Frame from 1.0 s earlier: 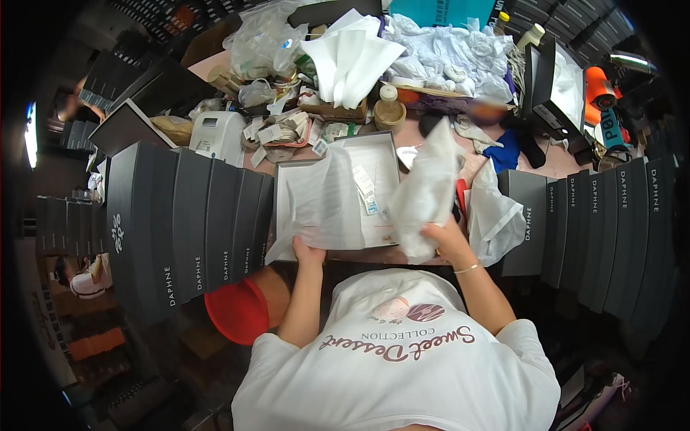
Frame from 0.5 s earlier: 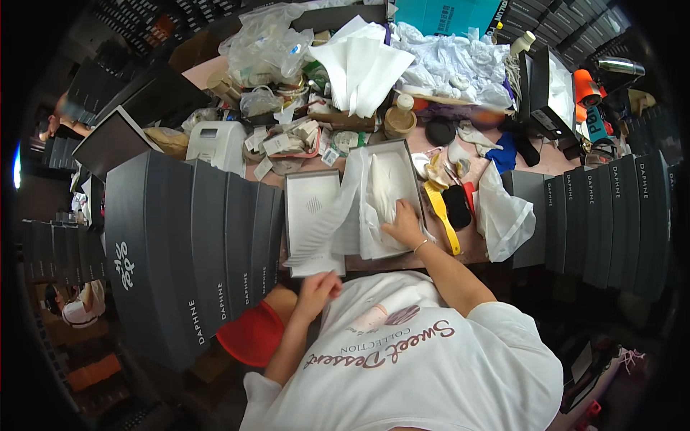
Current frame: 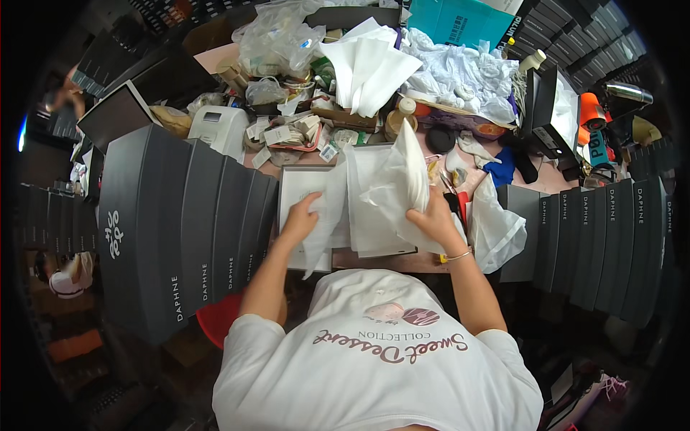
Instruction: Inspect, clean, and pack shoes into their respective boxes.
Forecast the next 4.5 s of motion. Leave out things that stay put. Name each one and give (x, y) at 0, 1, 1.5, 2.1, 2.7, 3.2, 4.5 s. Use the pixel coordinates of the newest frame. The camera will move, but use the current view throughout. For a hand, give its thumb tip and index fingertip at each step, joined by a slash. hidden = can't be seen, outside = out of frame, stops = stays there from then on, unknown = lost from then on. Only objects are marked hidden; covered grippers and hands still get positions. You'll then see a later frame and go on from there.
white shoe in translucent wrapping: (405, 180) (408, 172) (376, 196) stops
white shoe in translucent wrapping: (494, 227) (494, 227) (494, 227) (494, 227) (494, 227) (504, 226) (387, 194)
white tissue paper liner: (334, 210) (350, 202) (330, 210) (393, 205) (391, 199) (411, 193) (413, 196)
left hand: (313, 215)/(317, 190) (363, 163)/(377, 163) (304, 210)/(287, 196) (361, 235)/(355, 209) (390, 225)/(384, 187) (425, 214)/(426, 206) (346, 207)/(335, 193)
right hand: (411, 212)/(423, 187) (396, 219)/(399, 203) (374, 230)/(382, 214) (461, 189)/(461, 179) (458, 207)/(461, 180) (514, 201)/(515, 196) (417, 239)/(418, 220)

